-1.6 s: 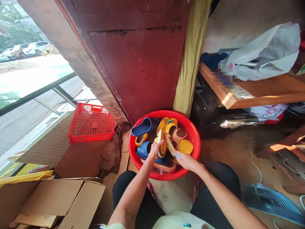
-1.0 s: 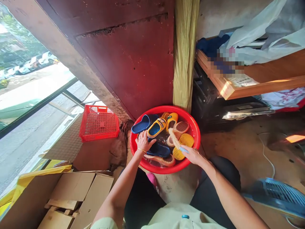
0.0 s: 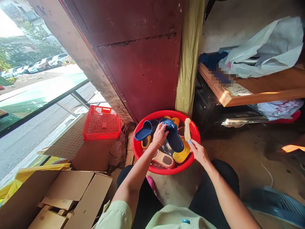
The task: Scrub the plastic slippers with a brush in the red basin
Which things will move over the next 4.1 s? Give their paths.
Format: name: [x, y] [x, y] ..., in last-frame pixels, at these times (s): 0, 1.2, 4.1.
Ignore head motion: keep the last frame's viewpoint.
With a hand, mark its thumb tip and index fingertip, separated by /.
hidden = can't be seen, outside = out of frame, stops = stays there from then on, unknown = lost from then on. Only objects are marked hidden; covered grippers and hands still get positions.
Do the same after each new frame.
scrub brush with blue handle: [188, 134] [176, 145] [167, 148]
blue slide slipper: [173, 135] hidden [162, 136]
right hand: [191, 144]/[190, 140] [185, 157]/[181, 151] [172, 158]/[170, 156]

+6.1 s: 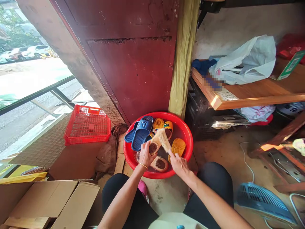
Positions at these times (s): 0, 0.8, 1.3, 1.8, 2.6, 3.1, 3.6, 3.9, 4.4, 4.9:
scrub brush with blue handle: [165, 142] [162, 149] [168, 142] [176, 153] [188, 127] [189, 127] [191, 130] [183, 131] [166, 139] [169, 140]
beige flip-flop: [157, 142] [159, 138] [162, 141] [151, 126] [171, 126] stops
yellow slipper with green cartoon: [168, 128] [168, 128] [168, 128] [168, 128] [168, 128] [172, 130] [177, 132] [170, 132] [157, 144] [153, 133]
left hand: [156, 154]/[151, 141] [152, 144]/[160, 147] [159, 146]/[162, 149] [142, 131]/[148, 132] [171, 136]/[169, 135] unknown
right hand: [173, 158]/[170, 149] [173, 167]/[170, 157] [168, 147]/[167, 143] [183, 170]/[180, 161] [191, 139]/[189, 135] [192, 140]/[189, 135] [193, 142]/[191, 137] [187, 146]/[185, 140] [174, 155]/[170, 148] [175, 154]/[172, 146]

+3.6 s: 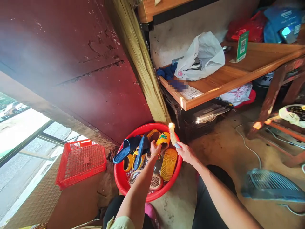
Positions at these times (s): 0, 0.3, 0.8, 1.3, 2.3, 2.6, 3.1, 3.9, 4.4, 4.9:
scrub brush with blue handle: [173, 135] [166, 140] [153, 153] [155, 153] [153, 172] [156, 168] [153, 168] [155, 176] [154, 178] [156, 164]
yellow slipper with green cartoon: [163, 141] [155, 144] [145, 162] [138, 151] [147, 152] [150, 152] [149, 155] stops
left hand: [161, 145]/[158, 141] [152, 149]/[149, 144] [142, 166]/[140, 161] [132, 158]/[132, 156] unknown
right hand: [178, 148]/[176, 143] [173, 155]/[170, 148] [164, 168]/[159, 161] [163, 166]/[160, 158] [161, 191]/[157, 181] [159, 175]/[158, 169] [158, 176]/[155, 172] [161, 185]/[159, 181] [167, 185]/[161, 182] [156, 168]/[157, 163]

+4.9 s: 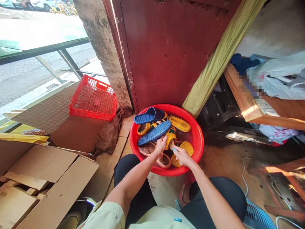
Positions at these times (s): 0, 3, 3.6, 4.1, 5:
scrub brush with blue handle: [173, 148] [188, 132] [170, 139] [168, 142] [196, 138]
yellow slipper with green cartoon: [170, 137] hidden [176, 129] stops
yellow slipper with teal insole: [183, 153] [175, 136] [172, 132] [177, 133] [189, 137]
left hand: [168, 135]/[170, 137] [164, 134]/[168, 136] [160, 127]/[169, 131] unknown
right hand: [175, 152]/[173, 147] [190, 151]/[188, 142] [179, 158]/[176, 149] [177, 157]/[173, 149] [197, 153]/[196, 146]

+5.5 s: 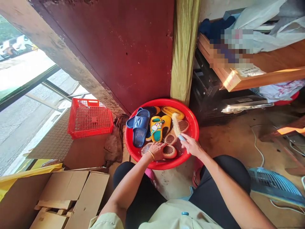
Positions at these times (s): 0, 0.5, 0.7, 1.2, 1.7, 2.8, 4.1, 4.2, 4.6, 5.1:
scrub brush with blue handle: [177, 127] [178, 130] [180, 126] [176, 132] [174, 133] [171, 131] [160, 145] [158, 147] [165, 146] [191, 132]
beige flip-flop: [160, 151] [152, 127] [152, 126] [163, 133] hidden [155, 135] [146, 129] [144, 129] [154, 128] [165, 128]
left hand: [167, 160]/[168, 147] [154, 135]/[149, 122] [150, 129]/[146, 122] [164, 142]/[158, 128] unknown
right hand: [182, 141]/[181, 134] [183, 143]/[182, 136] [183, 142]/[183, 134] [180, 144]/[179, 138] [180, 145]/[177, 139] [183, 145]/[178, 137] [167, 159]/[162, 150] [167, 162]/[162, 152] [177, 163]/[170, 154] [197, 147]/[195, 140]

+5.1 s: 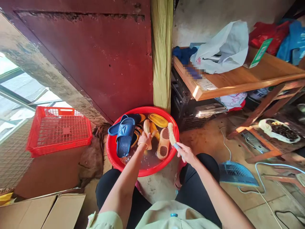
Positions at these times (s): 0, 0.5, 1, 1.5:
beige flip-flop: [163, 144] [163, 144] [163, 141] [157, 141]
beige flip-flop: [147, 133] [150, 127] [145, 134] [145, 134]
left hand: [150, 134]/[147, 135] [156, 132]/[150, 130] [166, 148]/[163, 137] [158, 147]/[155, 139]

